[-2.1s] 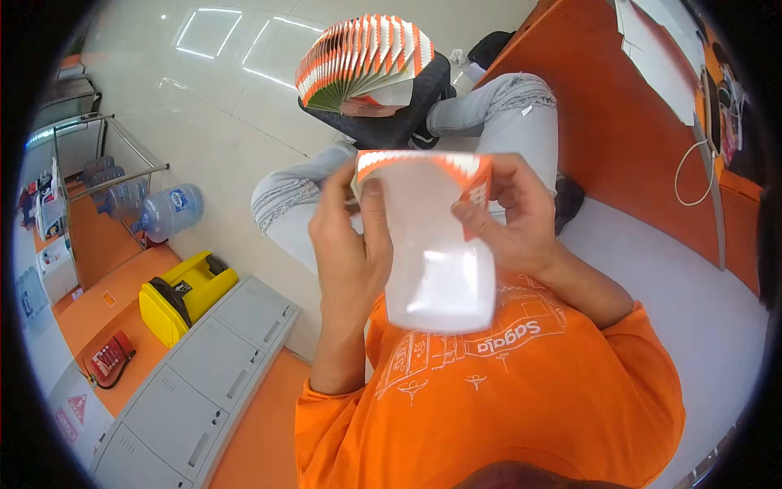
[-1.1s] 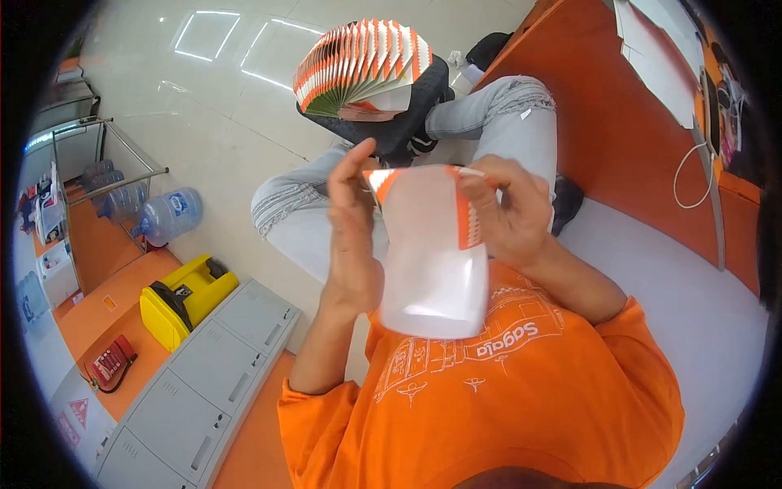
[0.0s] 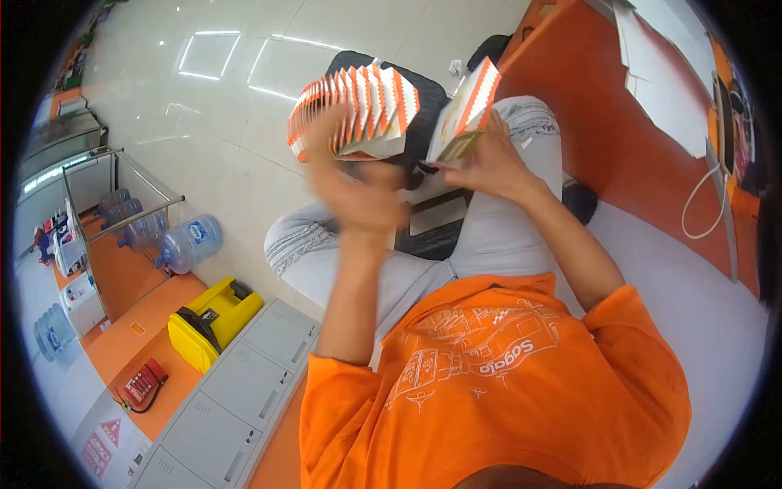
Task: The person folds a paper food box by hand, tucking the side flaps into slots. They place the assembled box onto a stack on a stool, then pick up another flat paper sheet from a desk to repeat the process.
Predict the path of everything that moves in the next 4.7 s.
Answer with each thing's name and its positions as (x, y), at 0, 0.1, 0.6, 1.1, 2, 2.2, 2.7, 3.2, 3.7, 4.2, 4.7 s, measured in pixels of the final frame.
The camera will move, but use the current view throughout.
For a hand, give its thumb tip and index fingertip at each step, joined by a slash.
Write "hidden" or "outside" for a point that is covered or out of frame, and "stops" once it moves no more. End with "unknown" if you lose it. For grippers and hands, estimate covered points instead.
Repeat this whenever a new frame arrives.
orange and white paper food box: (464, 116) (444, 96) (409, 89) (379, 108) hidden hidden hidden hidden hidden hidden hidden
fanned stack of nested paper food boxes: (357, 110) (357, 110) (349, 111) (337, 119) (347, 116) stops
orange, yellow and white paper food box: hidden hidden hidden hidden outside outside hidden (295, 340) (344, 376) (424, 344) (434, 338)
left hand: (391, 139)/(346, 113) (244, 141)/(237, 139) (285, 127)/(309, 116) (286, 133)/(307, 126) (250, 192)/(255, 178) (235, 223)/(241, 209) (205, 221)/(202, 196) (156, 361)/(148, 309) (294, 400)/(186, 384) (375, 338)/(372, 331) (429, 314)/(422, 304)
right hand: (447, 172)/(457, 112) (431, 149)/(432, 97) (346, 159)/(337, 145) (333, 176)/(326, 160) (701, 74)/(691, 66) (704, 54)/(697, 58) unknown

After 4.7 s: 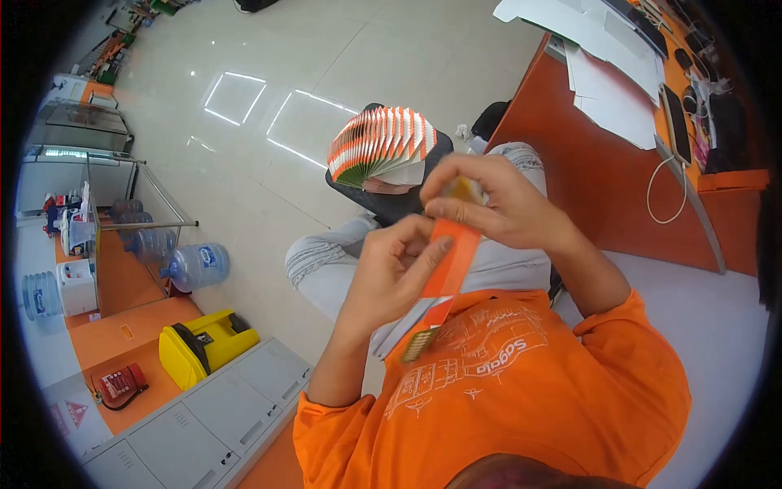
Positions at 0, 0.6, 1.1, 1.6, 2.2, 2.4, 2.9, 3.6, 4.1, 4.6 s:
orange, yellow and white paper food box: (450, 257) (422, 195) (407, 182) (405, 187) (382, 191) (386, 185) (438, 253) (393, 256) (424, 241) (426, 228)
left hand: (445, 242)/(439, 241) (413, 211)/(423, 197) (432, 228)/(433, 215) (439, 228)/(438, 212) (441, 208)/(440, 182) (449, 204)/(441, 165) (465, 257)/(457, 226) (385, 237)/(379, 246) (409, 254)/(413, 244) (402, 253)/(409, 242)
right hand: (437, 231)/(434, 216) (462, 210)/(457, 191) (457, 218)/(460, 209) (456, 221)/(458, 211) (448, 216)/(443, 189) (453, 185)/(448, 160) (409, 170)/(404, 175) (437, 264)/(432, 251) (441, 261)/(433, 246) (438, 254)/(433, 240)

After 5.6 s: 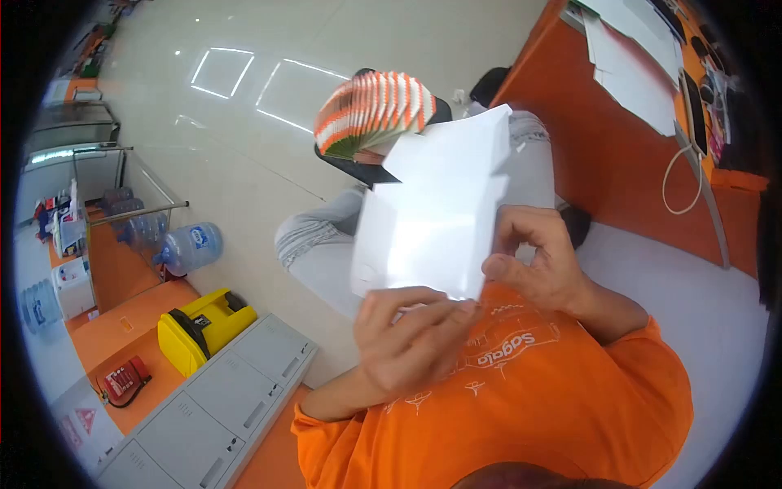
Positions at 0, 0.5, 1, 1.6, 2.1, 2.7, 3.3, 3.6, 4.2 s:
orange, yellow and white paper food box: (437, 205) (474, 189) (491, 198) (428, 221) (425, 232) (477, 194) (496, 250) (397, 232) (459, 316)
left hand: (452, 308)/(461, 305) (490, 210)/(465, 240) (514, 213)/(510, 206) (495, 225)/(490, 214) (473, 221)/(468, 206) (491, 224)/(490, 206) (504, 299)/(511, 248) (466, 287)/(461, 280) (430, 304)/(423, 300)
right hand: (480, 258)/(498, 248) (520, 257)/(531, 259) (567, 215)/(576, 209) (542, 214)/(546, 213) (529, 222)/(533, 220) (523, 186)/(525, 176) (464, 258)/(453, 245) (495, 236)/(472, 221) (494, 307)/(486, 303)

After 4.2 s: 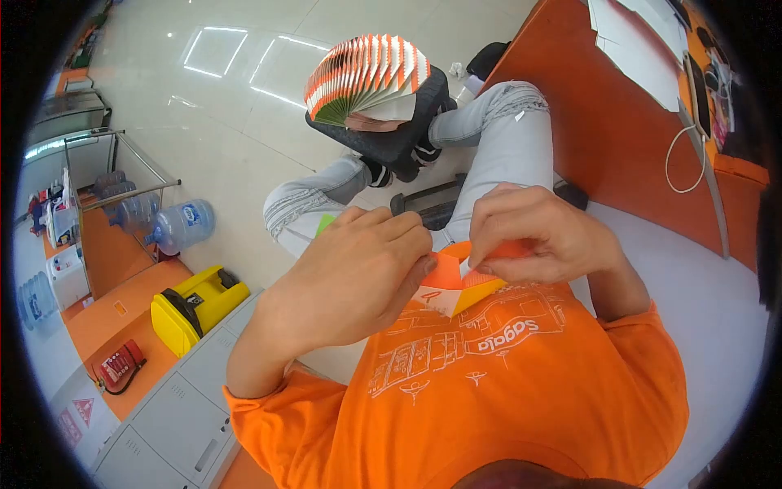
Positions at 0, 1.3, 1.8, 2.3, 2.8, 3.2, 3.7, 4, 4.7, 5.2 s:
orange, yellow and white paper food box: (452, 279) (422, 296) (428, 300) (434, 280) (434, 278) (435, 271) (439, 270) (439, 266) (418, 205) (400, 186)
left hand: (420, 265)/(413, 261) (450, 269)/(451, 275) (456, 271)/(457, 273) (431, 244)/(447, 245) (433, 246)/(446, 242) (442, 243)/(450, 241) (445, 245)/(454, 240) (448, 246)/(454, 240) (420, 234)/(430, 224) (427, 225)/(422, 202)
right hand: (491, 270)/(483, 265) (466, 261)/(467, 260) (463, 267)/(464, 269) (455, 267)/(454, 253) (457, 269)/(455, 253) (455, 271)/(451, 252) (460, 269)/(456, 251) (460, 270)/(458, 252) (458, 247)/(459, 219) (459, 229)/(459, 220)

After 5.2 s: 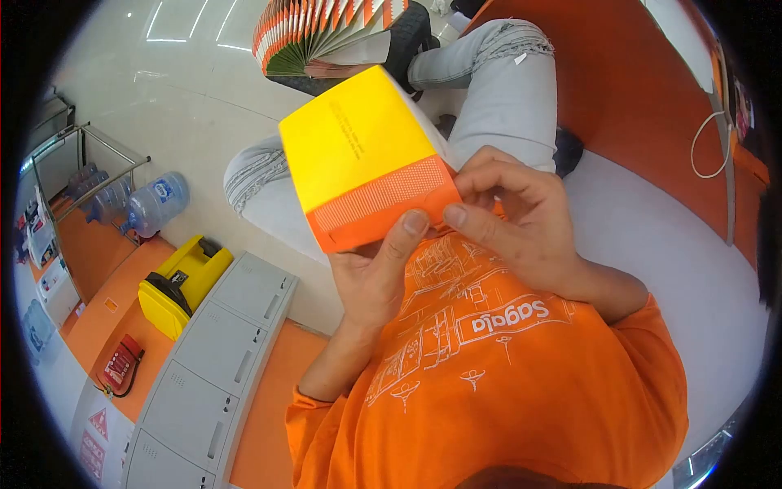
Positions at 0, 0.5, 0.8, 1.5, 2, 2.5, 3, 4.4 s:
orange, yellow and white paper food box: (369, 161) (355, 150) (359, 148) (359, 152) (356, 152) (364, 138) (366, 104) (405, 196)
left hand: (410, 218)/(402, 180) (424, 203)/(390, 153) (438, 199)/(397, 148) (419, 187)/(386, 138) (431, 194)/(390, 153) (405, 170)/(375, 140) (422, 147)/(397, 114) (432, 183)/(443, 184)
right hand: (454, 218)/(453, 204) (466, 188)/(449, 181) (461, 184)/(447, 180) (450, 169)/(439, 173) (445, 163)/(429, 167) (441, 179)/(447, 152) (448, 168)/(456, 149) (446, 184)/(463, 187)

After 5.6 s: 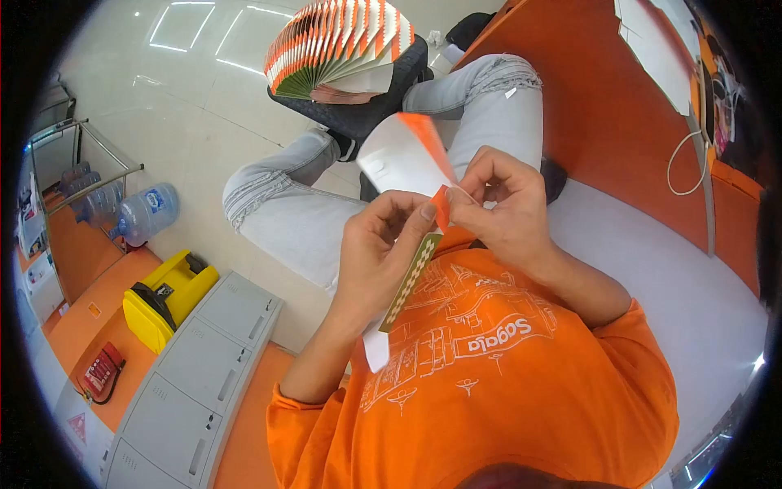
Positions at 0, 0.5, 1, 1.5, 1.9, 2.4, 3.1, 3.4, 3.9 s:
orange, yellow and white paper food box: (413, 208) (418, 232) (416, 237) (392, 225) (377, 205) (398, 192) (427, 178) (438, 193) (431, 244)
left hand: (430, 207)/(437, 209) (431, 244)/(436, 243) (437, 270)/(434, 264) (429, 273)/(434, 259) (403, 232)/(406, 209) (392, 191)/(409, 198) (432, 214)/(435, 212) (430, 243)/(426, 236) (420, 262)/(411, 254)
right hand: (449, 201)/(463, 195) (455, 232)/(455, 216) (448, 247)/(444, 234) (454, 264)/(439, 241) (432, 260)/(416, 226) (439, 252)/(430, 214) (440, 217)/(440, 184) (441, 208)/(443, 191) (450, 256)/(435, 240)

